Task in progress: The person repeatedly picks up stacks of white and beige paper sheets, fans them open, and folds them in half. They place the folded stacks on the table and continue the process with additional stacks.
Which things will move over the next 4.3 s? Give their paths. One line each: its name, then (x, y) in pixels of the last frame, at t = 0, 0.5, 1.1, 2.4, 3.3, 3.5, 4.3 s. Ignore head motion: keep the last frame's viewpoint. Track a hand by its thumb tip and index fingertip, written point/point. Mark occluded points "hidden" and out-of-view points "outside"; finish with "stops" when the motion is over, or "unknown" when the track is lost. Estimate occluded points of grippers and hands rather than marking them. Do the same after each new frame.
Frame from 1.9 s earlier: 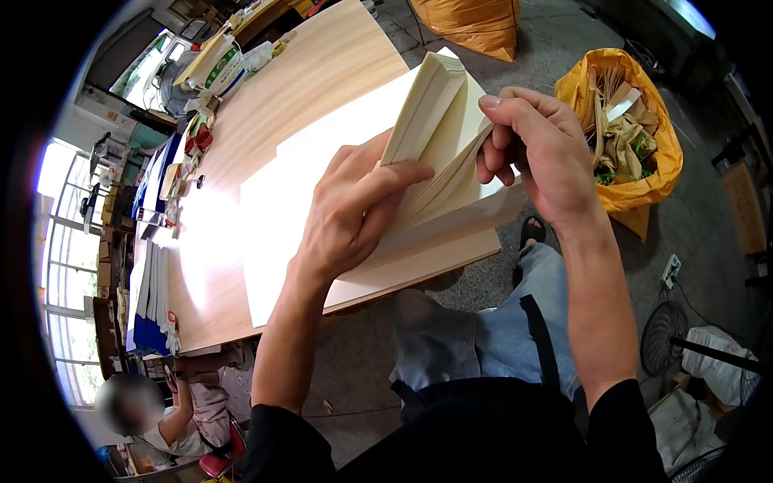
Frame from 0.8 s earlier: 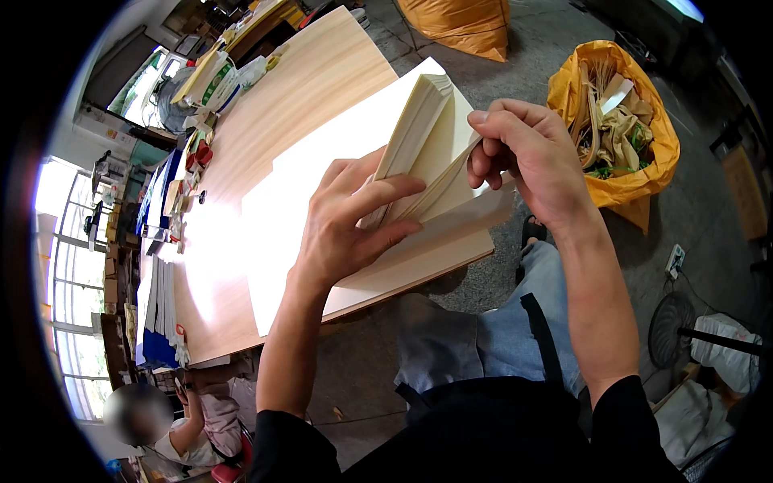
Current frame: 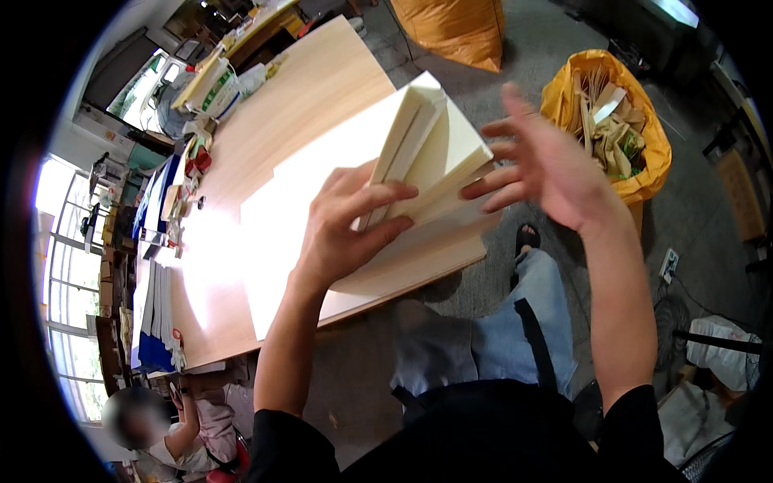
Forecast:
bundle of white paper sheets: (420, 147) (373, 157) (329, 102) (333, 144) (241, 300) (252, 289) (254, 285)
left hand: (401, 224)/(407, 191) (426, 216)/(440, 169) (240, 176)/(240, 146) (273, 246)/(246, 202) (261, 338)/(255, 327) (266, 326)/(264, 317) (252, 359)/(261, 363)
right hand: (518, 88)/(481, 132) (453, 131)/(444, 136) (459, 88)/(443, 74) (424, 97)/(423, 78) (505, 262)/(503, 268) (506, 298)/(505, 302) (541, 312)/(548, 308)

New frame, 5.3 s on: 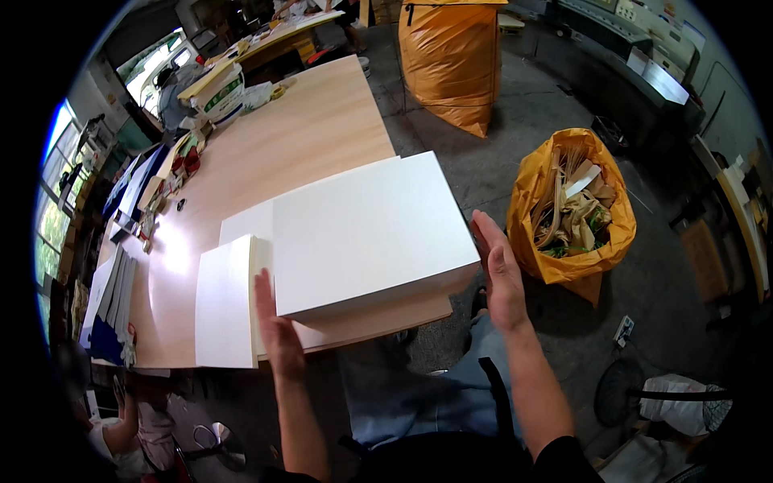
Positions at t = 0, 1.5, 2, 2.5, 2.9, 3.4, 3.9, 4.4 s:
bundle of white paper sheets: hidden hidden (364, 217) (372, 213) (372, 209) (388, 215) (387, 213) (395, 214)
thick stack of white paper: (368, 239) (353, 292) stops
left hand: (272, 320)/(259, 275) (380, 256)/(383, 246) (373, 247)/(388, 231) (397, 292)/(389, 230) (388, 282)/(381, 232) (360, 248)/(381, 208) (389, 273)/(383, 227) (394, 270)/(392, 235)
right hand: (505, 246)/(482, 217) (476, 248)/(486, 254) (417, 203)/(456, 227) (460, 188)/(466, 222) (453, 180)/(454, 220) (442, 184)/(458, 218) stops

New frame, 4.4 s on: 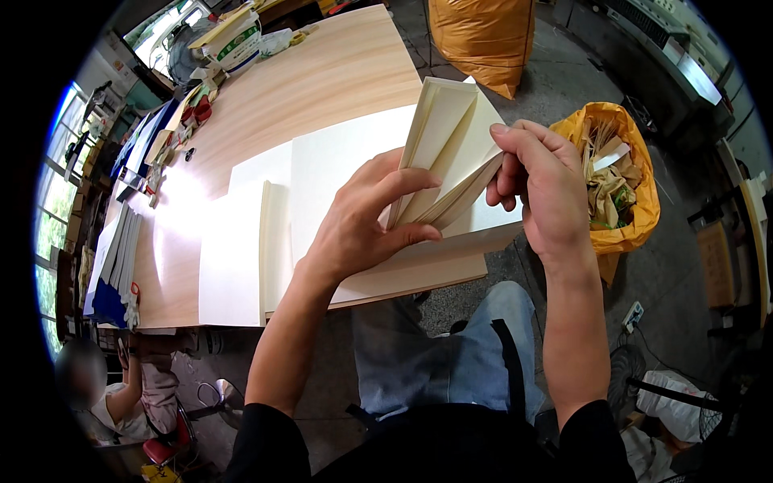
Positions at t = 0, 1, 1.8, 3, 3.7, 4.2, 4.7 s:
left hand: (431, 221)/(434, 179) (414, 206)/(436, 178) (426, 217)/(436, 183) (416, 213)/(435, 176) (425, 232)/(429, 191) (413, 204)/(445, 169) (425, 231)/(434, 187)
right hand: (499, 124)/(513, 165) (502, 127)/(504, 162) (493, 125)/(506, 164) (524, 126)/(526, 170) (501, 134)/(507, 170) (481, 154)/(501, 184) (505, 142)/(501, 181)

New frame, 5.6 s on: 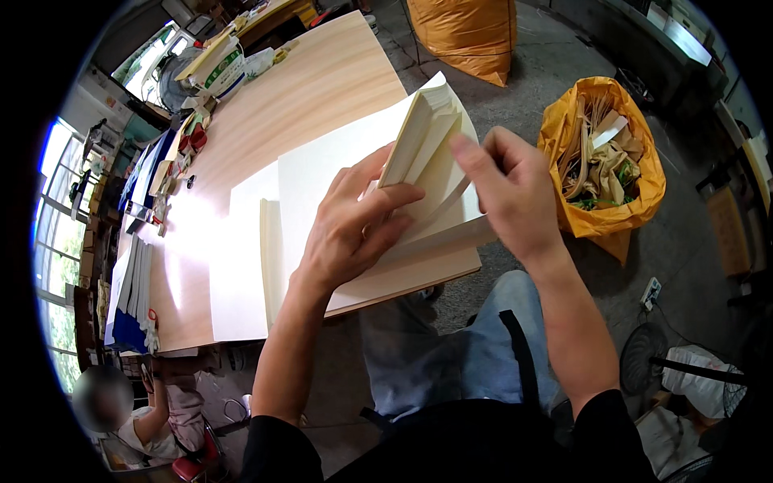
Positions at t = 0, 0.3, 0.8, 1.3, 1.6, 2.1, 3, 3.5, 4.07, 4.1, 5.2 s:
bundle of white paper sheets: (420, 157) (419, 157) (419, 158) (423, 161) (420, 160) (423, 157) (340, 116) (366, 149) (277, 143) (268, 162) (270, 265)
left hand: (402, 217)/(415, 188) (412, 236)/(417, 187) (405, 228)/(413, 186) (403, 220)/(421, 192) (409, 235)/(413, 193) (408, 235)/(415, 195) (239, 164)/(267, 152) (300, 192)/(295, 168) (231, 211)/(247, 189) (221, 225)/(241, 202) (260, 334)/(281, 336)
right hand: (466, 143)/(475, 177) (476, 134)/(477, 173) (487, 135)/(491, 183) (477, 140)/(482, 178) (478, 141)/(480, 179) (515, 95)/(464, 145) (446, 74)/(435, 76) (461, 140)/(458, 115) (367, 87)/(369, 67) (337, 89)/(342, 70) (261, 209)/(279, 199)

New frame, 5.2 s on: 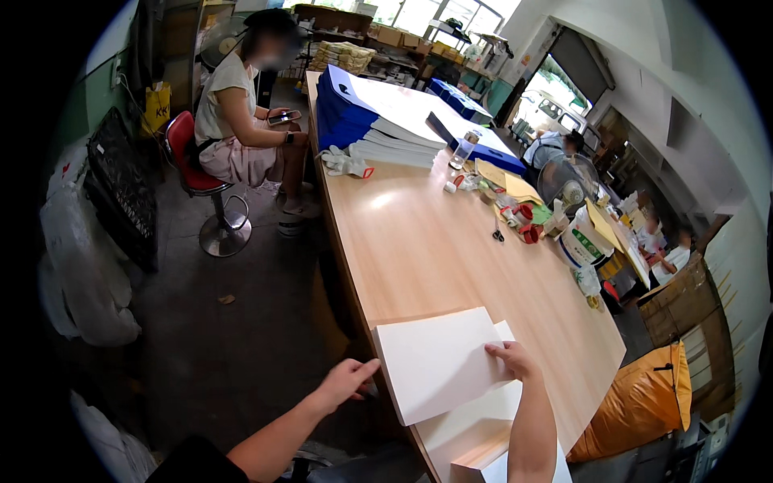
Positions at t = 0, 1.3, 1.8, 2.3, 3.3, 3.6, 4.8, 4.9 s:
bundle of white paper sheets: hidden (489, 350) (478, 348) (478, 344) (377, 281) (392, 267) (444, 333) (444, 333)
left hand: (378, 364)/(370, 374) (446, 339)/(440, 312) (426, 337)/(428, 306) (423, 335)/(427, 311) (337, 284)/(339, 282) (349, 256)/(352, 266) outside outside
right hand: (486, 345)/(487, 350) (506, 386)/(515, 364) (493, 390)/(503, 368) (490, 388)/(498, 371) (487, 381)/(494, 362) outside outside outside

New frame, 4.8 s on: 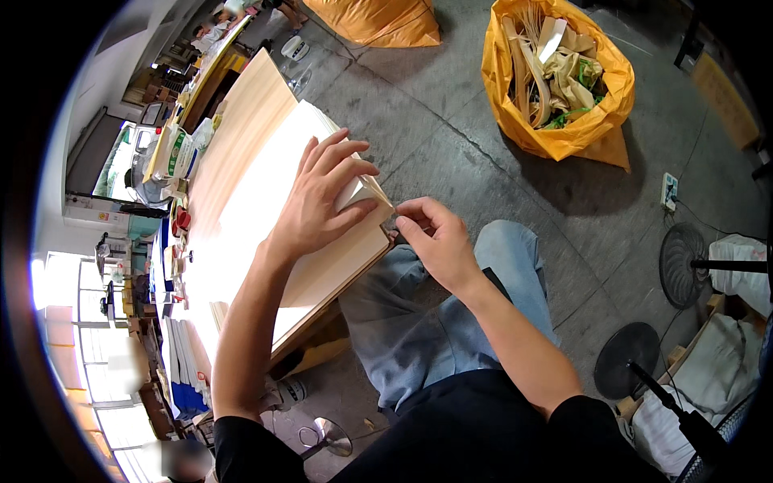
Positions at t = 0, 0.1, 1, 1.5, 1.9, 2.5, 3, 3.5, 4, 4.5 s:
thick stack of white paper: (302, 199) (302, 199) (302, 199) (302, 199) (302, 199) (301, 209) (295, 211) (273, 221) stops
left hand: (367, 204)/(372, 174) (369, 206)/(373, 171) (398, 200)/(392, 174) (363, 188)/(353, 138) (209, 270)/(207, 250) (249, 294)/(249, 270) (276, 289)/(257, 273) (301, 225)/(302, 215) (302, 223)/(302, 214) (292, 224)/(295, 207)
right hand: (401, 219)/(398, 212) (402, 216)/(399, 213) (413, 198)/(410, 187) (419, 199)/(419, 195) (386, 162)/(382, 148) (372, 161)/(367, 141) (385, 162)/(377, 142) (378, 168)/(381, 145) (378, 177)/(423, 174) (261, 163)/(307, 166)

